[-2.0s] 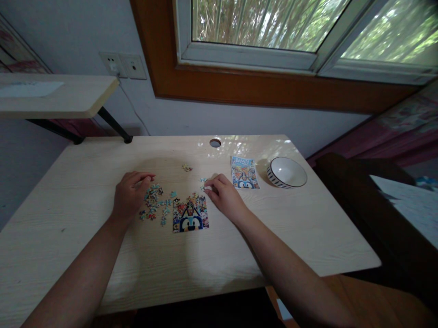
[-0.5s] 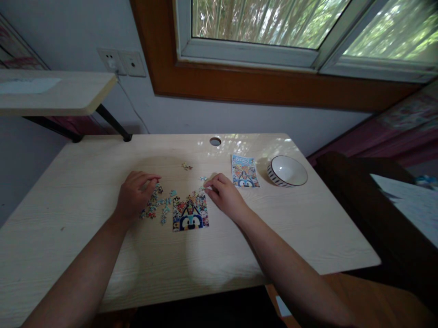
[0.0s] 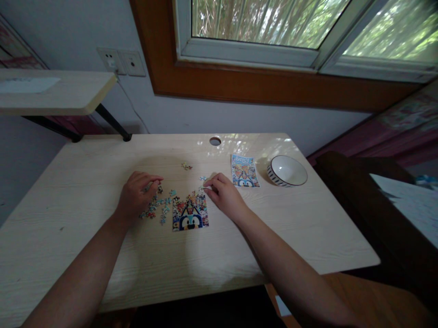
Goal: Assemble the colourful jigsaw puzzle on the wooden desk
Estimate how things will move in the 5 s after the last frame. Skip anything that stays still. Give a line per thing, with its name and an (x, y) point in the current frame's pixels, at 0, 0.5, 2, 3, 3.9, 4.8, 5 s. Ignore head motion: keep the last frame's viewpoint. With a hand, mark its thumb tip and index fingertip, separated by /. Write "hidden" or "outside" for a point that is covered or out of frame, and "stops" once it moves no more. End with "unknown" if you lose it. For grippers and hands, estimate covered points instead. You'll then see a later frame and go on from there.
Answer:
left hand: (158, 181)/(163, 181) (159, 182)/(164, 181) (161, 194)/(161, 189) (166, 192)/(167, 189) (168, 190)/(167, 189) (189, 196)/(186, 197) (191, 198)/(188, 198)
right hand: (206, 190)/(204, 187) (207, 187)/(204, 184) (234, 171)/(231, 165) (229, 173)/(224, 168) (224, 176)/(220, 170) (199, 201)/(194, 196) (200, 202)/(194, 199)

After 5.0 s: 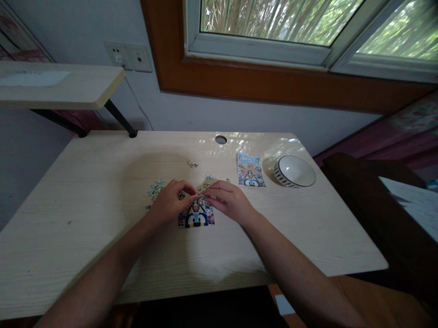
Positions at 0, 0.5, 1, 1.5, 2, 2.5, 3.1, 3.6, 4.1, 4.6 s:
left hand: (197, 196)/(194, 195) (195, 193)/(196, 193) (196, 201)/(204, 196) (197, 202)/(204, 195) (199, 202)/(205, 195) (199, 202)/(206, 195) (199, 202)/(207, 197) (196, 202)/(204, 195) (194, 200)/(201, 195) (184, 191)/(190, 188)
right hand: (206, 200)/(200, 197) (213, 194)/(209, 191) (213, 193)/(208, 190) (212, 193)/(208, 189) (213, 192)/(209, 190) (212, 191)/(209, 190) (212, 190)/(209, 190) (213, 187)/(208, 183) stops

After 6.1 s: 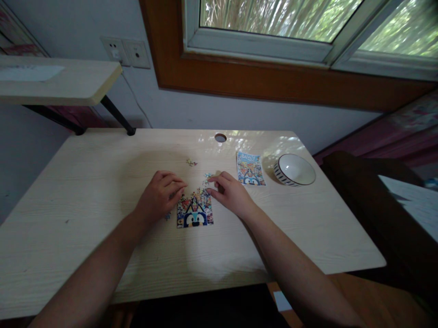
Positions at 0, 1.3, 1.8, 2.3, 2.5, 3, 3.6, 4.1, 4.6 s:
left hand: (183, 190)/(187, 187) (188, 198)/(195, 193) (192, 202)/(201, 194) (196, 206)/(206, 197) stops

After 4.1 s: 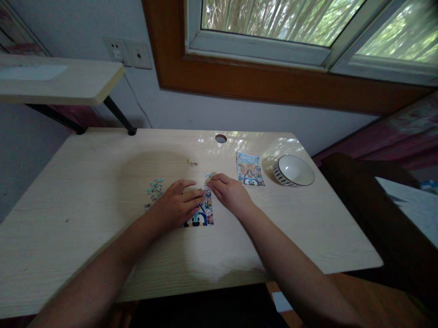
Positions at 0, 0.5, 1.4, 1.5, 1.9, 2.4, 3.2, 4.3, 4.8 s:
left hand: (198, 208)/(207, 199) (198, 208)/(207, 199) (198, 208)/(206, 199) (198, 208)/(206, 199) (198, 208)/(207, 200) (197, 207)/(206, 200) (201, 215)/(209, 199) (205, 221)/(213, 203) (206, 221)/(214, 204)
right hand: (211, 187)/(206, 185) (211, 188)/(206, 186) (219, 179)/(212, 175) (224, 175)/(217, 171) (225, 175)/(218, 172) (221, 179)/(215, 177) (245, 169)/(239, 166) (225, 180)/(217, 179) (226, 180)/(218, 178)

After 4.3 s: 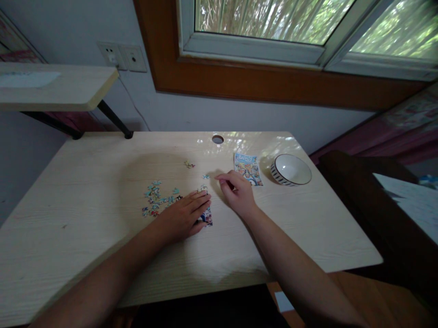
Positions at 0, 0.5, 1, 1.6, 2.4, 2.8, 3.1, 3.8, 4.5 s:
left hand: (204, 223)/(211, 204) (204, 223)/(212, 206) (205, 223)/(213, 208) (194, 207)/(203, 199) (146, 171)/(154, 165) (134, 166)/(140, 160) (128, 164)/(134, 159) (138, 168)/(143, 163) (144, 170)/(150, 167)
right hand: (222, 181)/(214, 180) (223, 181)/(215, 179) (224, 180)/(216, 179) (226, 178)/(219, 177) (249, 170)/(244, 164) (248, 169)/(243, 167) (234, 173)/(229, 171) (222, 181)/(216, 178) (219, 185)/(211, 181)

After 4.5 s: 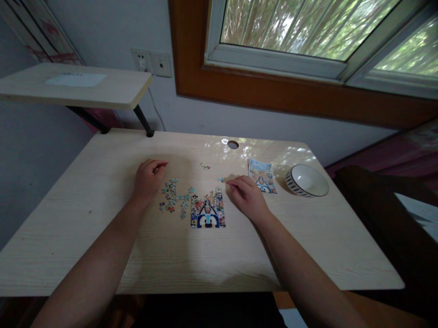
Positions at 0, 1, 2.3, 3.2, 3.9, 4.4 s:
left hand: (163, 167)/(168, 164) (169, 185)/(173, 181) (174, 182)/(175, 183) stops

